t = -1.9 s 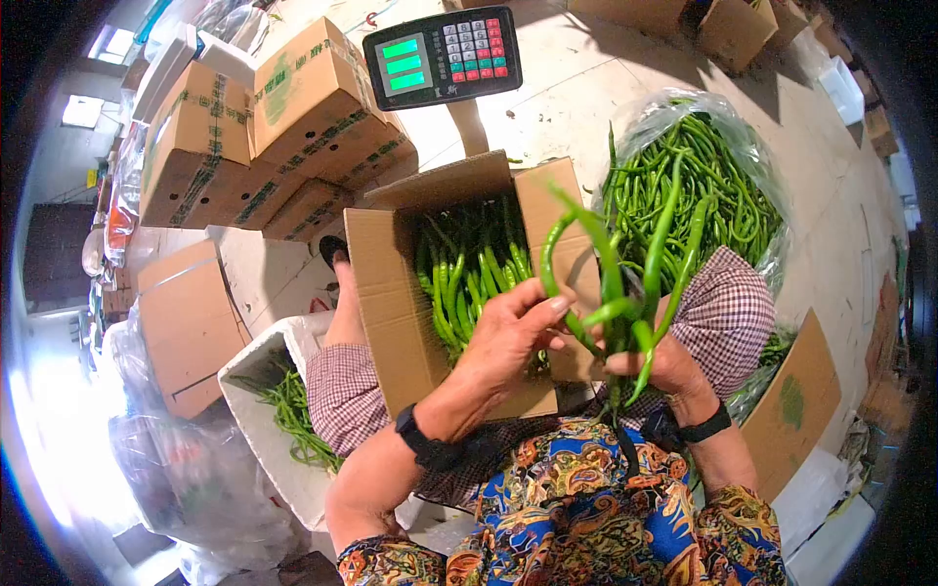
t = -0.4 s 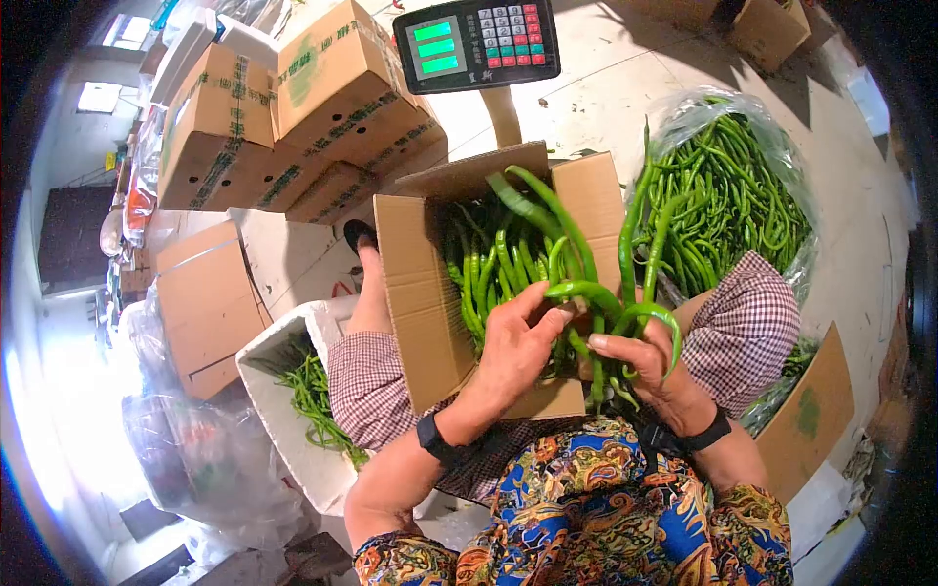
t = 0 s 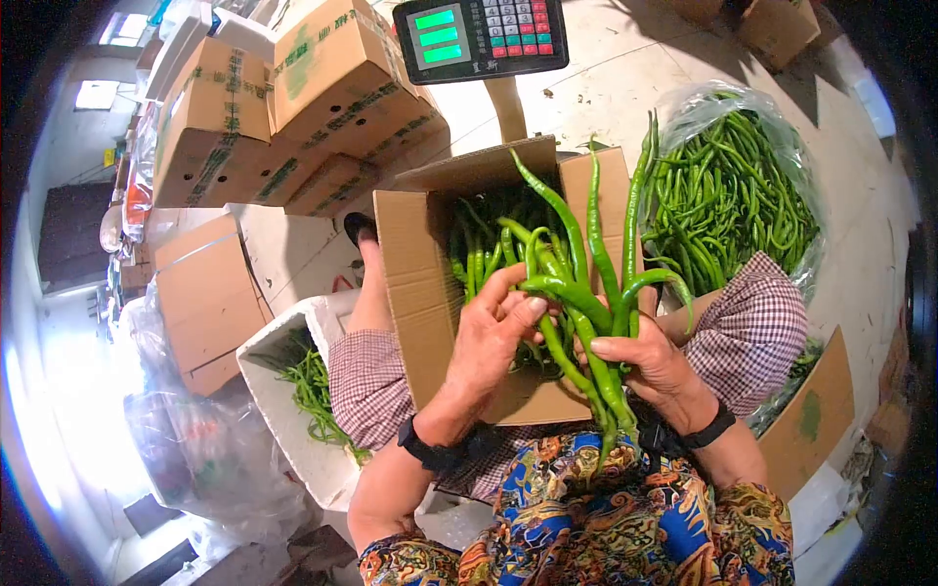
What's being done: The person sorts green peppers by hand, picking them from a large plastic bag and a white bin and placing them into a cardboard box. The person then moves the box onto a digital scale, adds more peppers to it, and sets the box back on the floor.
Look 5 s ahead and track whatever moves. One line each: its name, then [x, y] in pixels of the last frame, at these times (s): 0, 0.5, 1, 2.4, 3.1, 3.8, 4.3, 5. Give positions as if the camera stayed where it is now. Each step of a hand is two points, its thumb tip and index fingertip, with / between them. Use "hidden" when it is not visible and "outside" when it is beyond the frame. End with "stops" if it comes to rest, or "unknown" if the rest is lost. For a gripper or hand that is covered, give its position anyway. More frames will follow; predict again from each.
bunch of green peppers: [601, 293] [609, 275] [607, 283] [600, 307] [588, 315] [663, 264] [637, 268] [579, 295]
long curved green pepper: [550, 325] [524, 328] hidden hidden hidden hidden hidden hidden
curled green pepper: [657, 277] [666, 250] [662, 256] [548, 396] hidden hidden hidden hidden
thick green pepper: [572, 294] [598, 239] [603, 250] [578, 294] [560, 315] [512, 393] [454, 302] [468, 297]
left hand: [541, 298]/[538, 272] [533, 306]/[534, 291] [455, 248]/[441, 236] [569, 377]/[584, 352] [356, 452]/[331, 416] [472, 436]/[464, 420] [466, 347]/[446, 303] [480, 317]/[482, 294]
right hand: [596, 343]/[571, 313] [606, 303]/[593, 268] [606, 306]/[591, 274] [615, 323]/[581, 290] [584, 354]/[558, 316] [651, 269]/[638, 254] [622, 299]/[601, 286] [579, 330]/[556, 312]

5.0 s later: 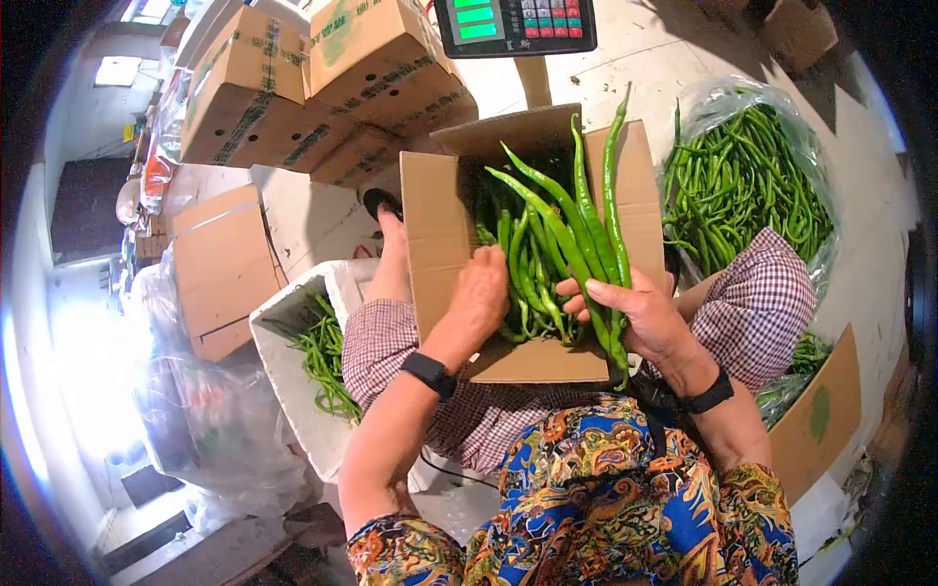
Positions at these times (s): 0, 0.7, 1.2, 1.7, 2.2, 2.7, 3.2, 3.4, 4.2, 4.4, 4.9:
bunch of green peppers: [594, 249] [592, 243] [569, 249] [266, 270] [299, 365] [300, 366] [299, 358] [308, 362] [309, 373] [293, 376] [349, 334]
slender green pepper: hidden hidden hidden hidden [320, 360] [307, 353] [310, 341] [323, 349] [373, 322] [383, 348] hidden
left hand: [497, 278]/[501, 254] [501, 308]/[503, 281] [574, 321]/[587, 258] [328, 273]/[324, 250] [290, 349]/[299, 324] [312, 355]/[316, 332] [312, 348]/[319, 330] [312, 352]/[324, 328] [319, 368]/[338, 338] [321, 377]/[324, 346] [376, 358]/[385, 340]
right hand: [593, 281]/[572, 267] [594, 277]/[577, 266] [583, 304]/[567, 294] [615, 270]/[554, 277] [422, 352]/[416, 337] [366, 380]/[338, 367] [340, 366]/[350, 361] [349, 279]/[363, 258] [391, 322]/[389, 334] [394, 340]/[394, 355] [441, 341]/[434, 335]

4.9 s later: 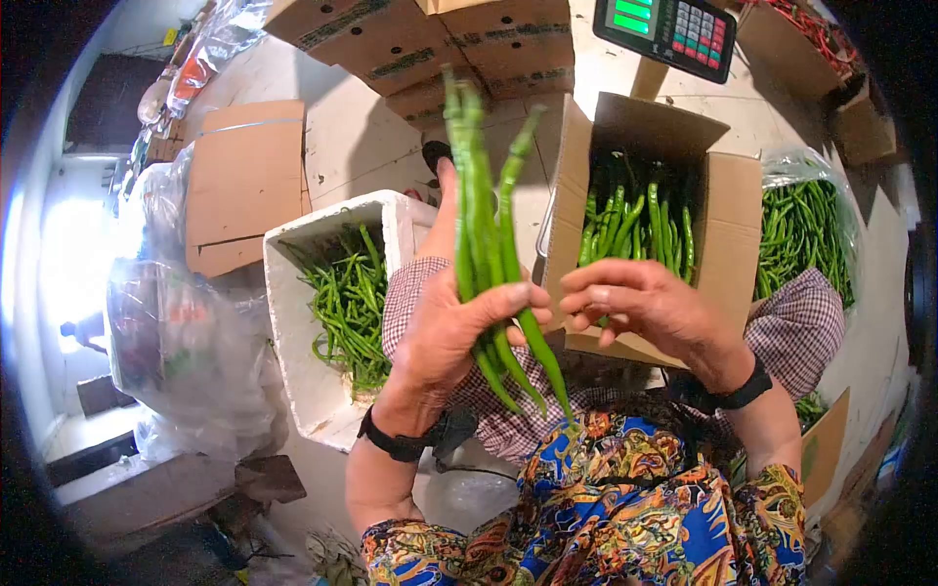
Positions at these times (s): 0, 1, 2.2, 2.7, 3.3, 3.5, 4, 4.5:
bunch of green peppers: [487, 256] [444, 298] [384, 323] [666, 264] [692, 251] [682, 254] [664, 244] [651, 256]
long green pepper: hidden hidden hidden hidden [613, 255] [610, 260] [605, 237] [608, 247]
left hand: [526, 291]/[525, 276] [479, 306]/[471, 289] [358, 316]/[389, 268] [687, 302]/[679, 290] [642, 215]/[644, 222] [639, 227]/[637, 238] [634, 241]/[606, 241] [621, 253]/[612, 252]
right hand: [593, 291]/[568, 286] [579, 406]/[553, 406] [552, 376]/[519, 381] [650, 358]/[635, 363] [685, 290]/[667, 292] [673, 275]/[661, 281] [664, 278]/[655, 287] [647, 259]/[649, 275]

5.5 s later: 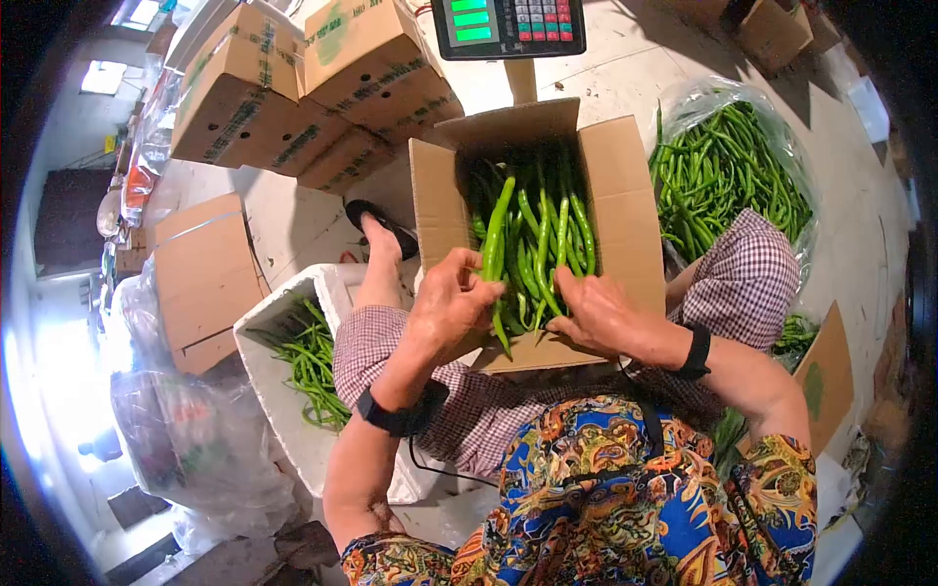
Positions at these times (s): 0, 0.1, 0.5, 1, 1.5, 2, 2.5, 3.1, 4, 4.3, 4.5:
long green pepper: [491, 256] [480, 259] [457, 276] [486, 260] [485, 253] [483, 245] hidden hidden hidden hidden hidden
left hand: [499, 285]/[485, 271] [486, 294]/[472, 280] [474, 310]/[462, 297] [509, 300]/[485, 263] [502, 303]/[481, 243] [512, 314]/[517, 309] [527, 313]/[531, 288] [614, 310]/[607, 294] stops
right hand: [555, 324]/[566, 285] [553, 323]/[553, 281] [572, 328]/[563, 316] [580, 324]/[570, 315] [577, 323]/[573, 316] [578, 328]/[576, 323] [811, 257]/[797, 239] [754, 248]/[786, 243] [704, 268]/[720, 245] [709, 269]/[721, 243] [707, 264]/[714, 240]

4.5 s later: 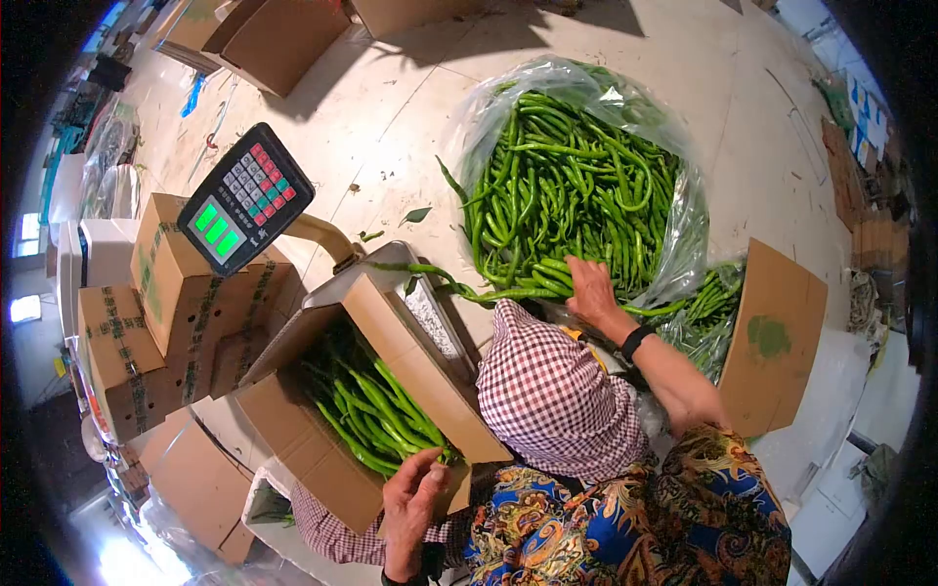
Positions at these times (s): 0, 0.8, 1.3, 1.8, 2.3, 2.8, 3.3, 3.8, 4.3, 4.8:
bunch of green peppers: [557, 275] [569, 232] [653, 213] [646, 323] [540, 409] [515, 427] [508, 387] [512, 391] [478, 393] [468, 406]
pair of long green peppers: hidden hidden hidden hidden [442, 426] [280, 475] [376, 552] [352, 527] [270, 511] [331, 455]
left hand: [442, 470]/[439, 454] [427, 477]/[429, 462] [434, 496]/[434, 476] [504, 475]/[499, 454] [453, 487]/[459, 483] [322, 484]/[309, 458] [381, 537]/[362, 527] [380, 531]/[363, 518] [268, 515]/[274, 496] [335, 464]/[335, 459]
right hand: [577, 290]/[571, 263] [615, 261]/[623, 224] [660, 222]/[650, 203] [659, 384]/[634, 335] [544, 455]/[530, 415] [521, 480]/[492, 400] [527, 435]/[514, 365] [519, 426]/[514, 386] [501, 440]/[496, 389] [478, 426]/[476, 393]

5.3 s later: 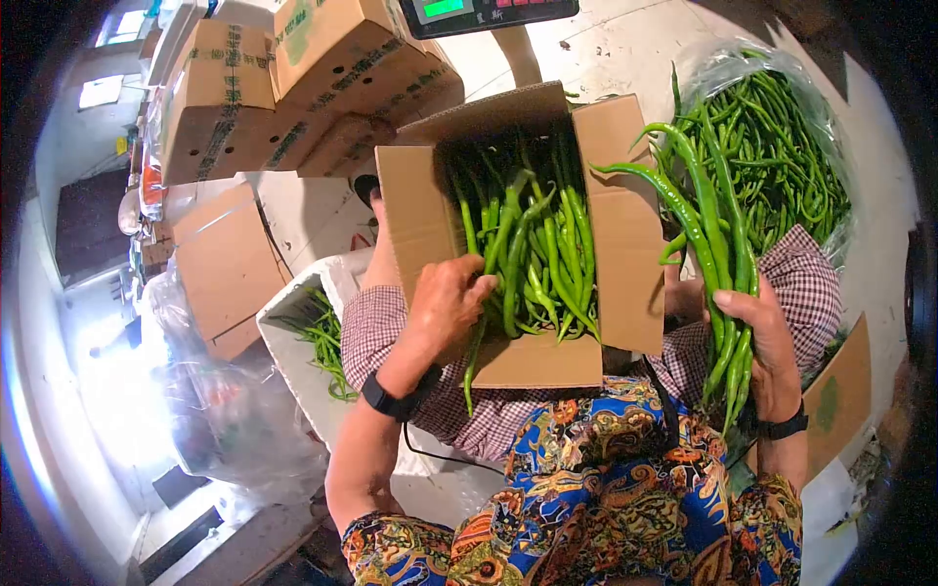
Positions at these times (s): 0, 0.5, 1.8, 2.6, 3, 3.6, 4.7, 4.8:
bunch of green peppers: [721, 264] [723, 257] [721, 272] [728, 293] [729, 298] [720, 291] [654, 408] [646, 408]
pair of long green peppers: [495, 271] [505, 254] hidden hidden hidden hidden hidden hidden
thin green pepper: hidden hidden hidden hidden [655, 304] [550, 397] hidden hidden
left hand: [493, 279]/[475, 276] [509, 256]/[488, 230] [681, 292]/[679, 253] [705, 306]/[705, 279] [640, 276]/[641, 268] [527, 404]/[508, 373] [610, 416]/[660, 354] [597, 414]/[651, 358]
right hand: [724, 288]/[715, 263] [726, 291]/[716, 263] [728, 356]/[680, 288] [716, 316]/[688, 276] [702, 340]/[676, 281] [723, 294]/[691, 253] [674, 459]/[578, 428] [678, 453]/[576, 405]

